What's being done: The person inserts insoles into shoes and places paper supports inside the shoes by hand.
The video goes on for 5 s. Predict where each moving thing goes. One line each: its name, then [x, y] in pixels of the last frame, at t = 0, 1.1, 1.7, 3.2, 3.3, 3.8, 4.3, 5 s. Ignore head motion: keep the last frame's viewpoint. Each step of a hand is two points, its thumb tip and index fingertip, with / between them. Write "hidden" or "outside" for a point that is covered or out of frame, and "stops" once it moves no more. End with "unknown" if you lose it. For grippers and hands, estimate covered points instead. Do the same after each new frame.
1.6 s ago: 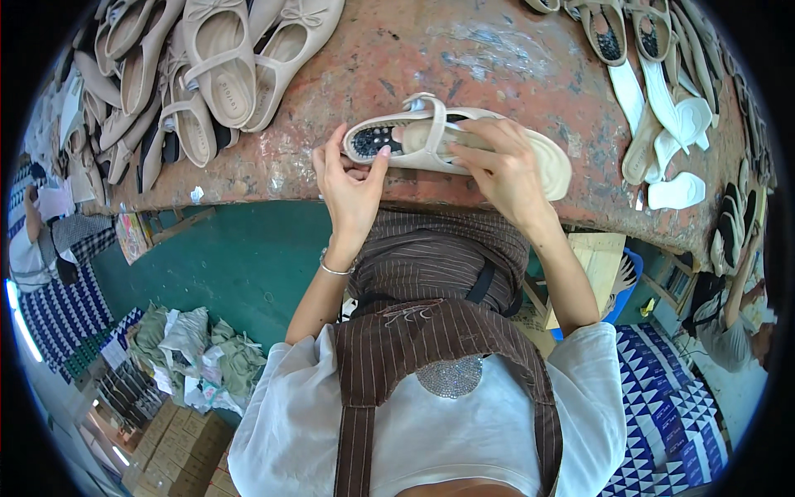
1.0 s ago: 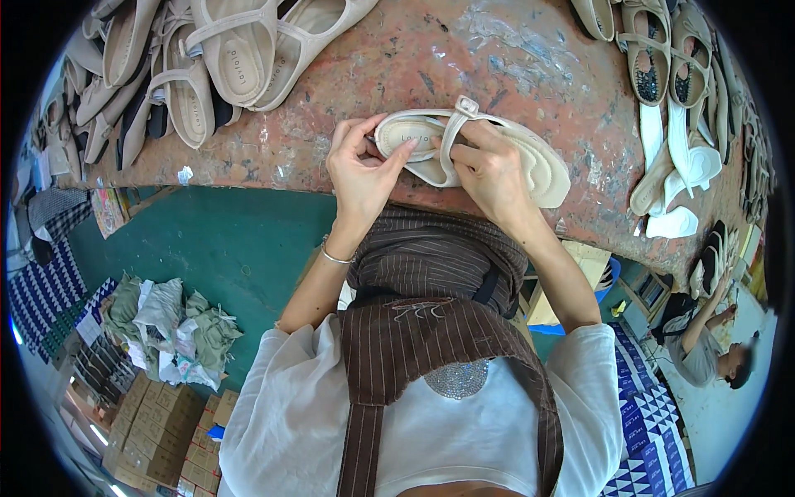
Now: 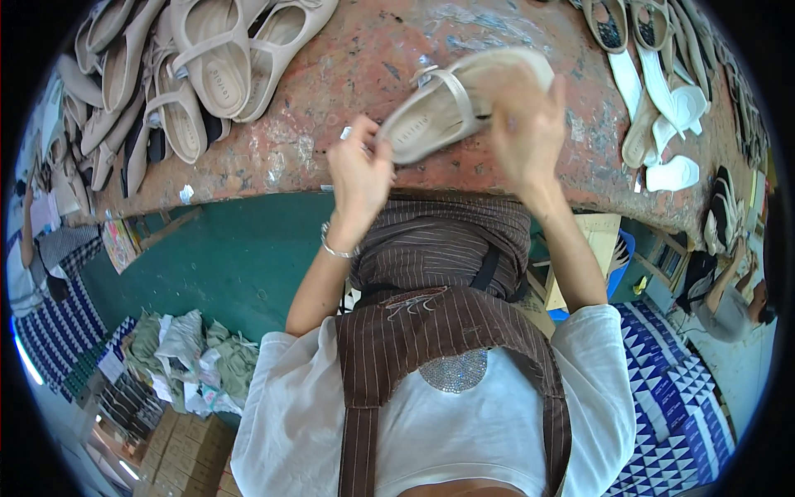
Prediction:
beige strap shoe with bow: [462, 104] [479, 92] [471, 84] hidden hidden hidden hidden hidden
heap of beige shoes: hidden hidden hidden outside outside [620, 1] [612, 21] outside
left hand: [387, 137]/[385, 137] [475, 200]/[480, 165] [476, 191]/[476, 150] unknown
right hand: [496, 100]/[486, 82] [477, 106]/[482, 78] [465, 85]/[464, 85] [686, 54]/[676, 48] [708, 70]/[700, 63] [712, 71]/[712, 72] [703, 54]/[704, 51] outside

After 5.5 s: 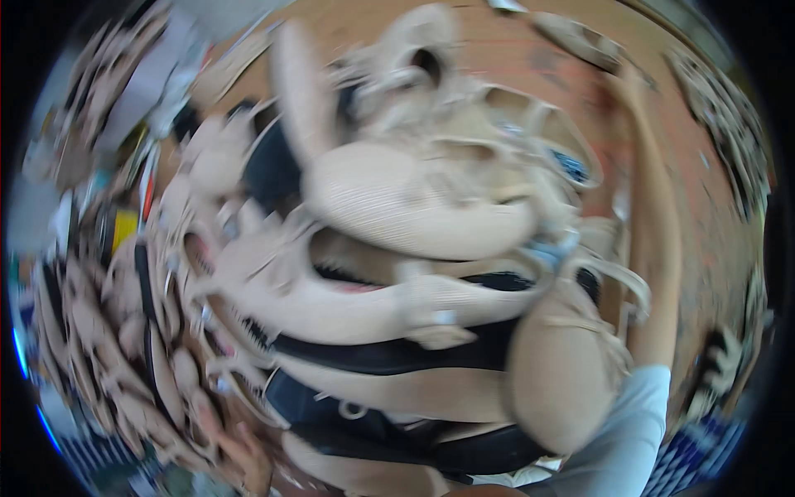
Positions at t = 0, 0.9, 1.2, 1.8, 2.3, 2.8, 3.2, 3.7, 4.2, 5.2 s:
white-backed insole: [569, 414] [569, 414] [510, 426] [526, 396] [466, 424] [407, 444] [408, 462] [405, 471] [444, 434] [351, 482]
beige strap shoe with bow: hidden [251, 305] [251, 305] [251, 305] [251, 305] [251, 305] [251, 305] [200, 360] [311, 496] outside
left hand: [235, 424]/[203, 408] [295, 428]/[267, 404] [308, 450]/[279, 427] [306, 477]/[289, 461] [317, 472]/[298, 456] [305, 478]/[286, 462] [282, 458]/[267, 447] [254, 408]/[232, 393] outside/[335, 491] outside

